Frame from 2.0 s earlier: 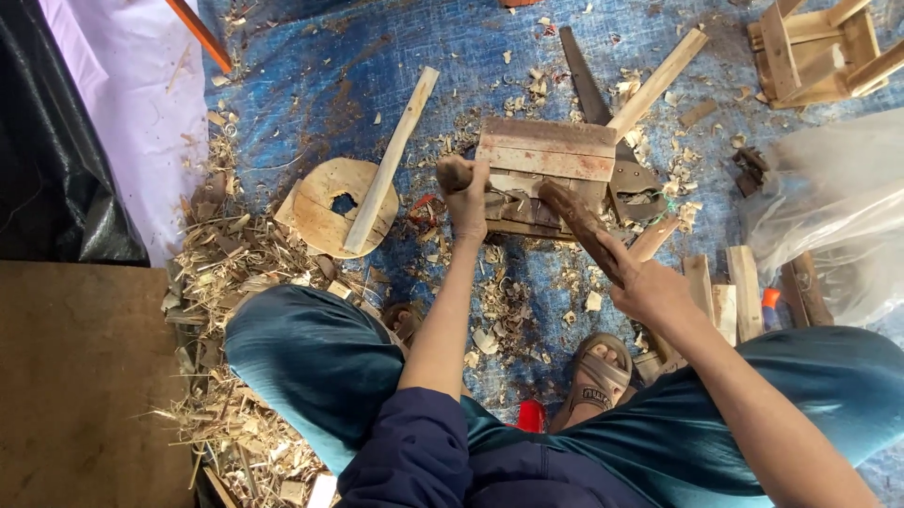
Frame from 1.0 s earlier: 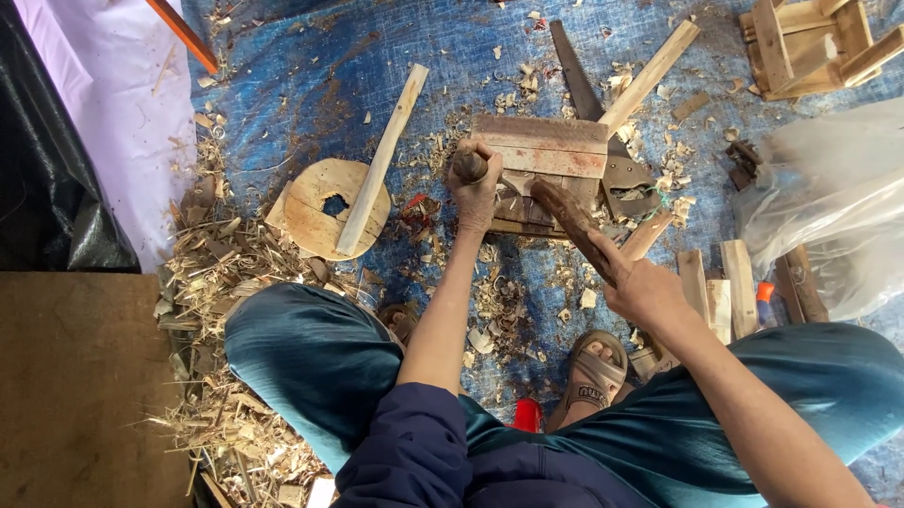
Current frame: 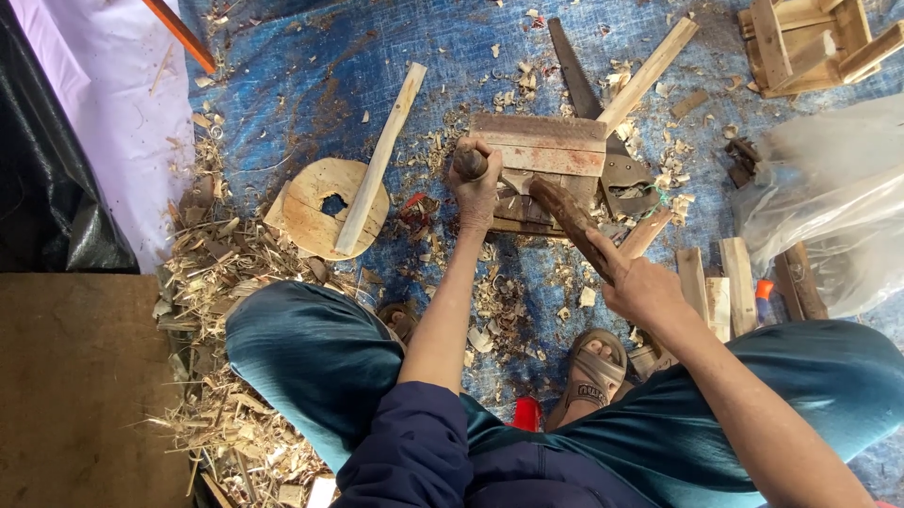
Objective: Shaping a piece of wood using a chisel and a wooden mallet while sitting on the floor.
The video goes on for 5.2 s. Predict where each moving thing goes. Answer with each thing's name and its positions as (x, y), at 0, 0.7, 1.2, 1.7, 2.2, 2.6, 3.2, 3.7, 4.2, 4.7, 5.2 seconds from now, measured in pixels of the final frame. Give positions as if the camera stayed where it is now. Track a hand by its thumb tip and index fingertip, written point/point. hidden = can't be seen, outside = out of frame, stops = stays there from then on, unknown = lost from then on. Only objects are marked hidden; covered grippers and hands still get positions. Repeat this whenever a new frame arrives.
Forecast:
wooden-handled chisel: (476, 171) (475, 169) (508, 163) (519, 152) (533, 147) (462, 162) (463, 161) (471, 161) (479, 163) (518, 157) (511, 157)
wooden club mallet: (578, 229) (578, 229) (582, 226) (547, 142) (562, 137) (595, 204) (586, 226) (587, 226) (586, 225) (539, 139) (537, 152)
left hand: (497, 151)/(489, 155) (494, 150)/(486, 153) (536, 152)/(527, 161) (545, 148)/(536, 156) (544, 149)/(544, 148) (474, 140)/(465, 148) (470, 133)/(464, 145) (489, 135)/(482, 144) (505, 145)/(498, 157) (541, 145)/(535, 161) (533, 152)/(534, 155)
right hand: (616, 282)/(595, 232) (616, 284)/(595, 234) (617, 274)/(602, 217) (600, 224)/(585, 157) (601, 238)/(596, 159) (628, 265)/(614, 202) (624, 281)/(605, 233) (628, 279)/(605, 226) (624, 277)/(604, 223) (592, 222)/(587, 169) (600, 234)/(572, 159)

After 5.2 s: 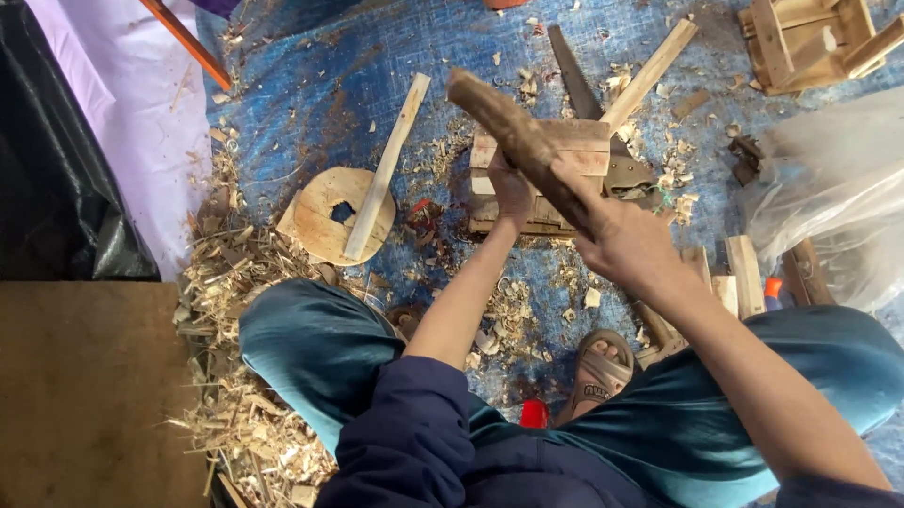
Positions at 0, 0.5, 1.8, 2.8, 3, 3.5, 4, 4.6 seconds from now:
wooden-handled chisel: (508, 159) (464, 155) (470, 169) (481, 171) (481, 171) (483, 170) (509, 162) (517, 161)
wooden club mallet: (530, 151) (597, 197) (586, 227) (582, 226) (582, 226) (582, 225) (588, 196) (576, 99)
left hand: (530, 154)/(530, 157) (472, 132)/(467, 140) (489, 146)/(488, 160) (501, 147)/(498, 167) (501, 149)/(497, 167) (504, 147)/(499, 167) (537, 152)/(529, 163) (543, 152)/(537, 162)
right hand: (594, 229)/(564, 156) (638, 255)/(618, 195) (630, 274)/(606, 224) (626, 275)/(605, 228) (623, 275)/(605, 229) (622, 275)/(604, 230) (620, 246)/(610, 180) (599, 211)/(612, 121)

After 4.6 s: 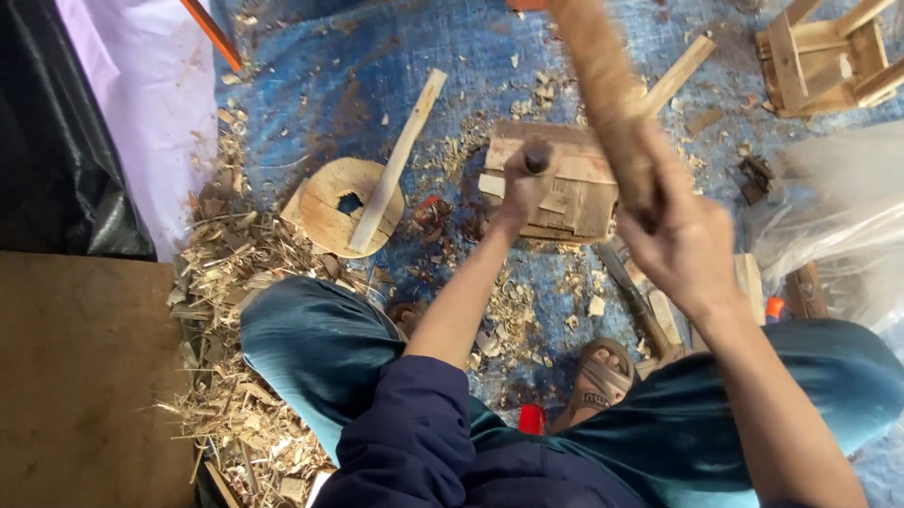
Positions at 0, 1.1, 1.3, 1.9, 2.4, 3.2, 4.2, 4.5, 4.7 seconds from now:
wooden-handled chisel: (535, 159) (545, 153) (544, 148) (537, 151) (541, 153) (488, 156) (472, 180) (477, 180) (480, 181)
wooden club mallet: (610, 99) (575, 143) (590, 130) (613, 176) (613, 234) (612, 231) stops
left hand: (563, 152)/(556, 161) (560, 165)/(562, 159) (565, 157)/(562, 146) (563, 148)/(553, 157) (570, 152)/(562, 152) (514, 145)/(509, 150) (471, 153)/(469, 166) (481, 156)/(476, 165) (488, 157)/(484, 167)
right hand: (623, 215)/(647, 123) (618, 241)/(612, 159) (620, 241)/(626, 154) (644, 257)/(642, 185) (661, 285)/(632, 228) (652, 287)/(630, 234) stops

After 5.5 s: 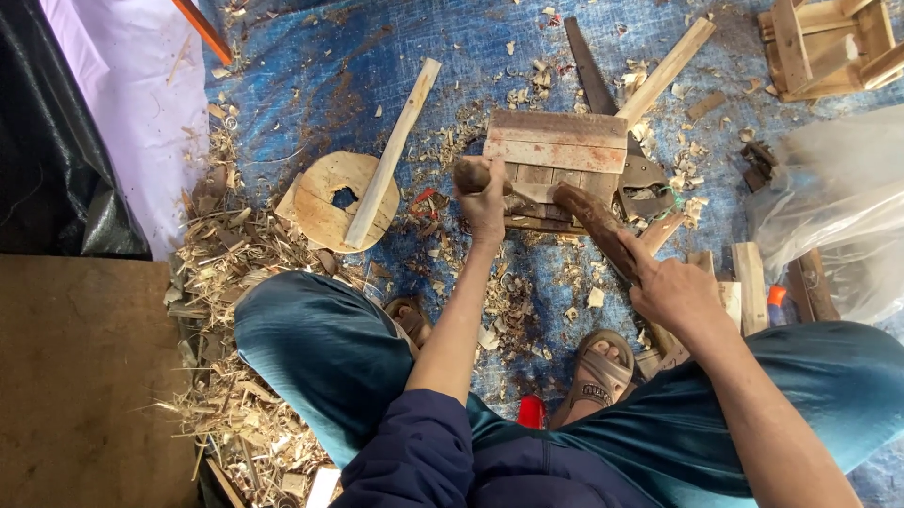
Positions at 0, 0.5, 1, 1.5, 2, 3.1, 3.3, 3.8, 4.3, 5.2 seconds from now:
wooden-handled chisel: (483, 181) (486, 181) (498, 205) (466, 195) (478, 197) (453, 187) (461, 182) (482, 183) (481, 183) (441, 183)
small flat pale wood workpiece: (527, 190) (527, 190) (532, 195) (501, 183) stops
left hand: (502, 156)/(498, 170) (503, 158)/(498, 170) (524, 200)/(510, 205) (467, 169)/(462, 183) (489, 171)/(486, 184) (459, 154)/(459, 169) (473, 155)/(470, 169) (496, 157)/(493, 173) (492, 157)/(490, 172) (458, 159)/(463, 180)
right hand: (640, 286)/(625, 236) (638, 289)/(624, 239) (636, 287)/(623, 237) (635, 288)/(622, 239) (632, 284)/(623, 235) (633, 286)/(624, 234) (626, 281)/(617, 230) stops

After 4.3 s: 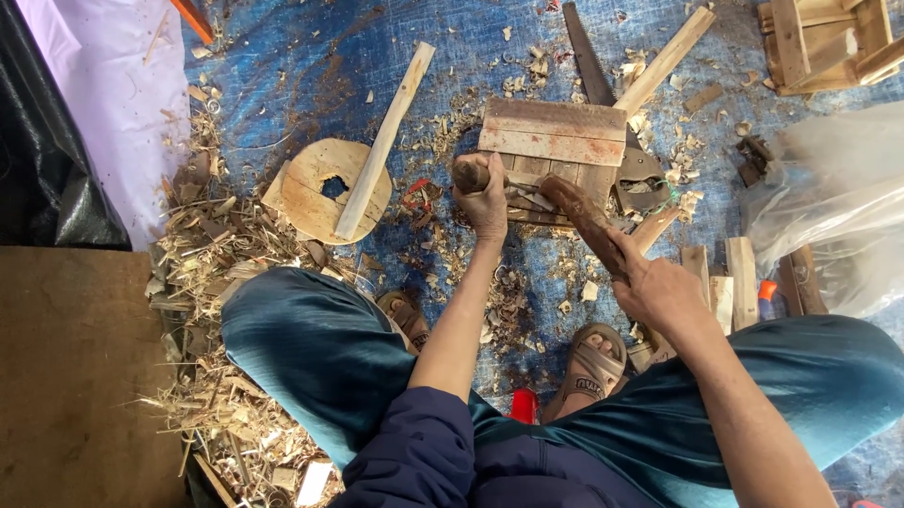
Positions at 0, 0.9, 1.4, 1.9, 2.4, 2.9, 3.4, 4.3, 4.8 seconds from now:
wooden-handled chisel: (482, 179) (441, 179) (470, 161) (487, 142) (492, 143) (505, 137) (512, 136) (484, 140) (471, 170)
wooden club mallet: (588, 226) (589, 226) (585, 226) (584, 227) (585, 227) (585, 229) (636, 94) (597, 144) (591, 230)
small flat pale wood workpiece: (520, 179) (520, 179) (520, 179) (520, 179) (520, 179) (520, 179) (520, 179) (520, 179) (506, 217)
left hand: (493, 153)/(491, 168) (459, 154)/(463, 176) (489, 142)/(478, 145) (514, 126)/(496, 129) (521, 128)/(499, 125) (531, 127)/(510, 118) (539, 129)/(513, 109) (509, 131)/(498, 128) (478, 156)/(473, 159)
right hand: (620, 282)/(616, 242) (627, 282)/(620, 243) (620, 280)/(614, 244) (616, 284)/(613, 242) (616, 288)/(613, 240) (618, 286)/(613, 240) (615, 186)/(655, 121) (629, 239)/(625, 161) (634, 275)/(616, 237)

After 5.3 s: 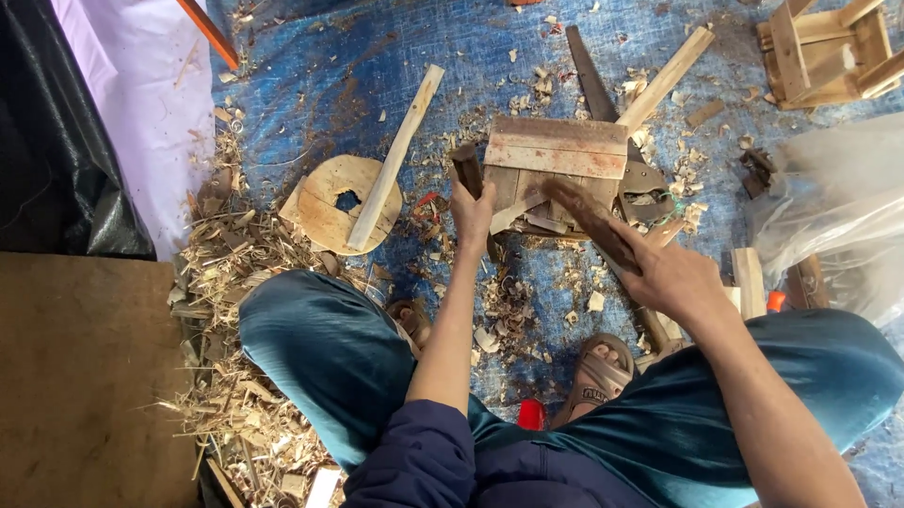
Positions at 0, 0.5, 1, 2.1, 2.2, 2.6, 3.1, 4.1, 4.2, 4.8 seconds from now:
wooden-handled chisel: (476, 190) (479, 225) (483, 201) (523, 236) (519, 234) (482, 231) (484, 204) (487, 163) stops
small flat pale wood workpiece: (514, 210) (512, 207) (517, 181) (513, 180) (512, 183) (512, 183) (512, 190) (525, 191) stops
left hand: (488, 185)/(477, 176) (486, 214)/(466, 206) (503, 189)/(490, 186) (534, 226)/(516, 223) (529, 227)/(515, 222) (497, 225)/(493, 220) (486, 212)/(487, 208) (518, 144)/(504, 154) (518, 144)/(505, 157) (518, 146)/(507, 167)
right hand: (629, 268)/(619, 224) (629, 271)/(616, 229) (630, 275)/(616, 235) (626, 287)/(614, 245) (627, 286)/(615, 246) (631, 286)/(619, 248) (630, 285)/(618, 243) stops

